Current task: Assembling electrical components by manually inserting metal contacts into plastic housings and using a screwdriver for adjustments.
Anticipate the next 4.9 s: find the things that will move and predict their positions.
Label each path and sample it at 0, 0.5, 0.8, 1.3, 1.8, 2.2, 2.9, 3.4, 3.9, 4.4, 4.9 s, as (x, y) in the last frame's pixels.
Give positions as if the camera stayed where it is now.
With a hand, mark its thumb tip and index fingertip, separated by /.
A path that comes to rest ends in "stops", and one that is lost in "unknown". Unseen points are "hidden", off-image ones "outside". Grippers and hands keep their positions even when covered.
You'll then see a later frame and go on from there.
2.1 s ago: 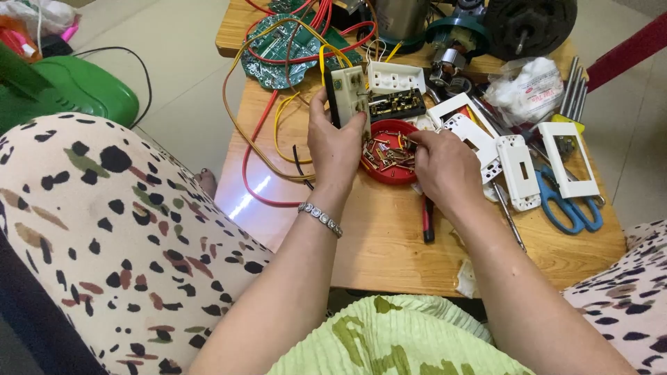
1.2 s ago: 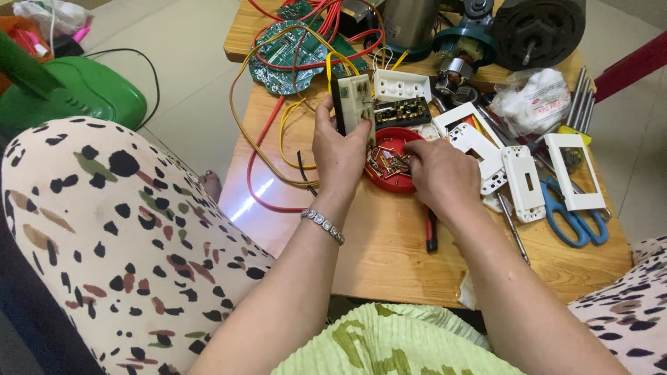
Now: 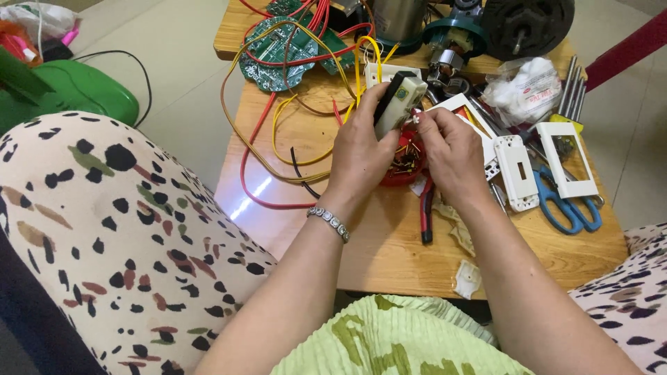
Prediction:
cream and black socket block with yellow wires: (397, 104) (349, 96) (354, 93) (355, 96) (358, 99) (388, 108) (410, 126) stops
left hand: (395, 133)/(389, 83) (363, 116)/(326, 89) (369, 116)/(332, 86) (368, 117)/(333, 87) (372, 121)/(336, 91) (399, 129)/(369, 97) (416, 144)/(396, 102) (417, 143)/(396, 107) (411, 151)/(393, 111) stops
right hand: (423, 115)/(412, 132) (419, 145)/(430, 132) (401, 152)/(399, 142) (405, 162)/(407, 153) (402, 160)/(407, 156) (429, 124)/(430, 120) (426, 132)/(424, 128) (436, 116)/(436, 125) (431, 135)/(432, 133) (436, 120)/(432, 143) (431, 126)/(431, 148)

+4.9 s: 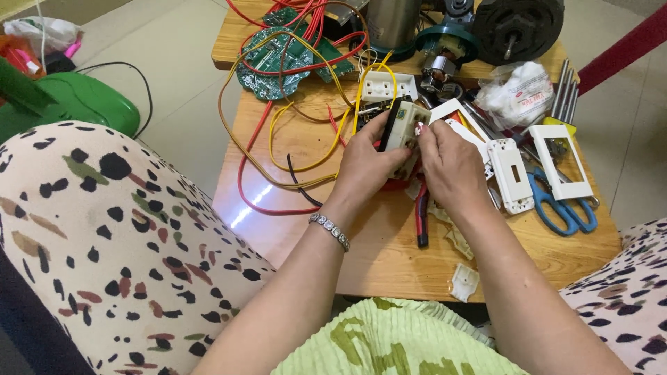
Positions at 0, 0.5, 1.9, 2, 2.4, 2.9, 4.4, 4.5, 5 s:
cream and black socket block with yellow wires: (402, 131) (402, 133) (381, 125) (376, 127) (342, 124) (329, 115) stops
left hand: (405, 154)/(389, 114) (405, 155)/(391, 114) (386, 129)/(360, 110) (384, 129)/(355, 111) (351, 125)/(316, 117) (340, 117)/(297, 106) stops
right hand: (425, 130)/(426, 151) (419, 130)/(424, 143) (427, 156)/(426, 157) (425, 163)/(423, 163) (423, 178)/(408, 167) (413, 172)/(402, 164) (424, 165)/(414, 155) (422, 164)/(409, 157) (415, 165)/(395, 159)

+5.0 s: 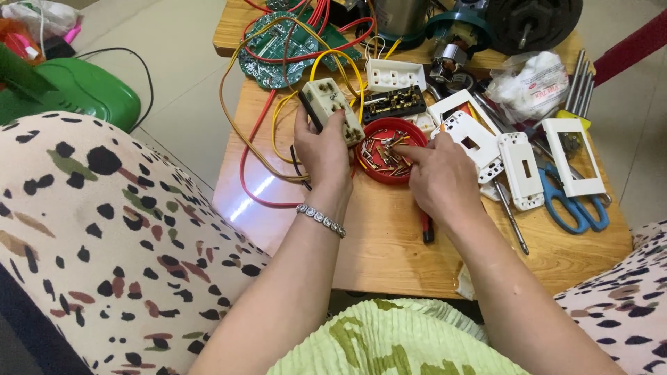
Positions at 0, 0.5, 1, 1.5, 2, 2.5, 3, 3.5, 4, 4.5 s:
right hand: (421, 161)/(401, 154) (434, 158)/(408, 162) (433, 159)/(409, 162) (429, 158)/(406, 151) (426, 163)/(404, 148) (431, 157)/(406, 149) (423, 162)/(391, 153) (413, 162)/(387, 153) (409, 164)/(374, 151) (419, 160)/(394, 151)

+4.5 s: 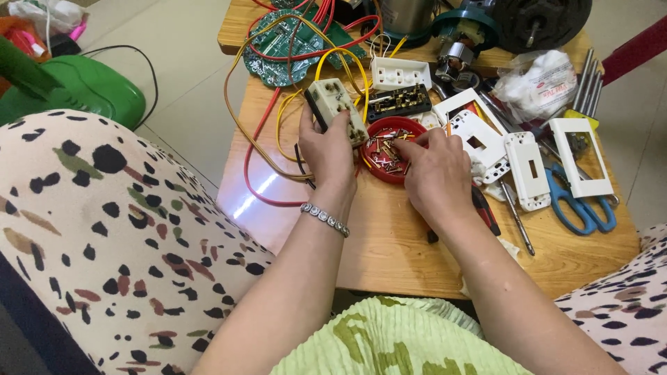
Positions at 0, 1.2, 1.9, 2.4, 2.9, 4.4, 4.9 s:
cream and black socket block with yellow wires: (337, 109) (336, 109) (375, 98) (377, 100) (401, 111) (394, 116) (396, 117)
orange screwdriver: (448, 130) hidden hidden hidden (449, 150) (439, 149) (458, 171)
left hand: (349, 110)/(306, 101) (348, 110)/(306, 100) (378, 96)/(351, 81) (387, 112)/(351, 80) (404, 138)/(388, 89) (394, 141)/(384, 92) (397, 144)/(386, 94)
right hand: (423, 158)/(397, 148) (422, 158)/(407, 145) (411, 162)/(407, 145) (441, 150)/(442, 144) (434, 188)/(459, 174) (462, 166)/(448, 161) (463, 165)/(454, 177)

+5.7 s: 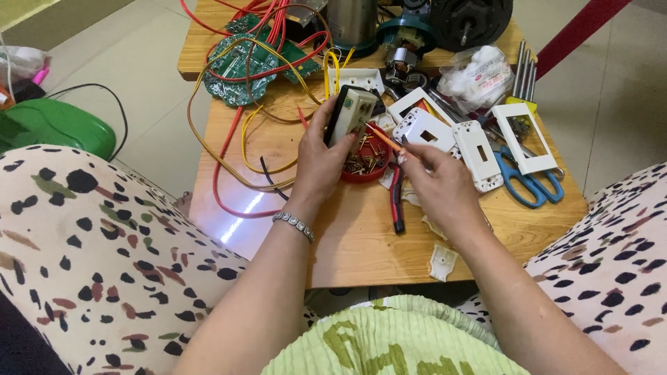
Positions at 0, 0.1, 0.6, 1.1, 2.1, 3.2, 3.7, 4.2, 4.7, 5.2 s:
cream and black socket block with yellow wires: (350, 116) (351, 117) (356, 117) (357, 115) (352, 109) (352, 110) (352, 108) (354, 110) (343, 103) (358, 111)
orange screwdriver: (388, 141) (388, 145) (387, 143) (401, 146) (389, 141) (403, 143) (404, 146) (390, 143) (394, 143) (416, 135)
left hand: (355, 140)/(339, 97) (355, 139)/(340, 97) (361, 140)/(347, 99) (361, 138)/(348, 96) (353, 133)/(341, 86) (354, 134)/(342, 89) (356, 135)/(343, 87) (355, 137)/(347, 89) (343, 130)/(335, 82) (359, 138)/(355, 90)
right hand: (403, 160)/(404, 155) (406, 165)/(400, 176) (401, 164)/(396, 174) (408, 158)/(406, 152) (408, 155)/(397, 156) (414, 158)/(411, 139) (410, 156)/(408, 144) (413, 158)/(402, 170) (408, 161)/(403, 157) (405, 143)/(393, 144)

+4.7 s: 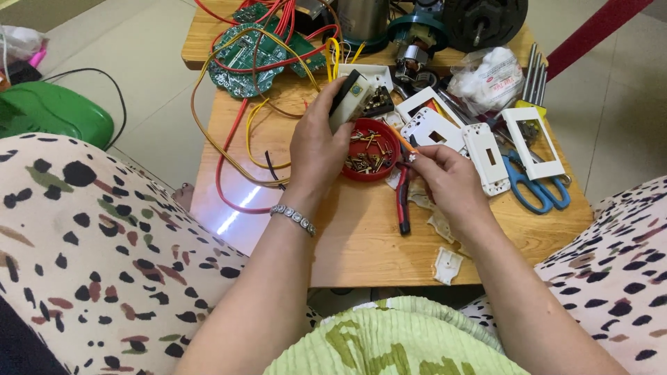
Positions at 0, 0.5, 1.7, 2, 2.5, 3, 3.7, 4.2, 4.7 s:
cream and black socket block with yellow wires: (350, 99) (365, 108) (325, 92) (297, 109) (302, 112) (303, 112) (304, 113) (308, 109) (362, 115)
orange screwdriver: (403, 142) (426, 135) (402, 128) (401, 128) (386, 141) (378, 142) (365, 138) stops
small metal screw: hidden hidden hidden hidden hidden hidden (351, 164) (380, 136) (407, 115)
left hand: (349, 126)/(343, 76) (365, 135)/(363, 85) (336, 111)/(308, 72) (307, 109)/(272, 99) (314, 113)/(279, 101) (314, 114)/(280, 102) (314, 113)/(279, 101) (319, 110)/(284, 96) (368, 124)/(342, 97)
right hand: (414, 161)/(408, 157) (412, 142)/(399, 143) (393, 147)/(397, 143) (403, 148)/(407, 134) (394, 149)/(389, 139) (390, 153)/(387, 125) (359, 165)/(360, 162) (386, 143)/(383, 136) (414, 122)/(411, 109)

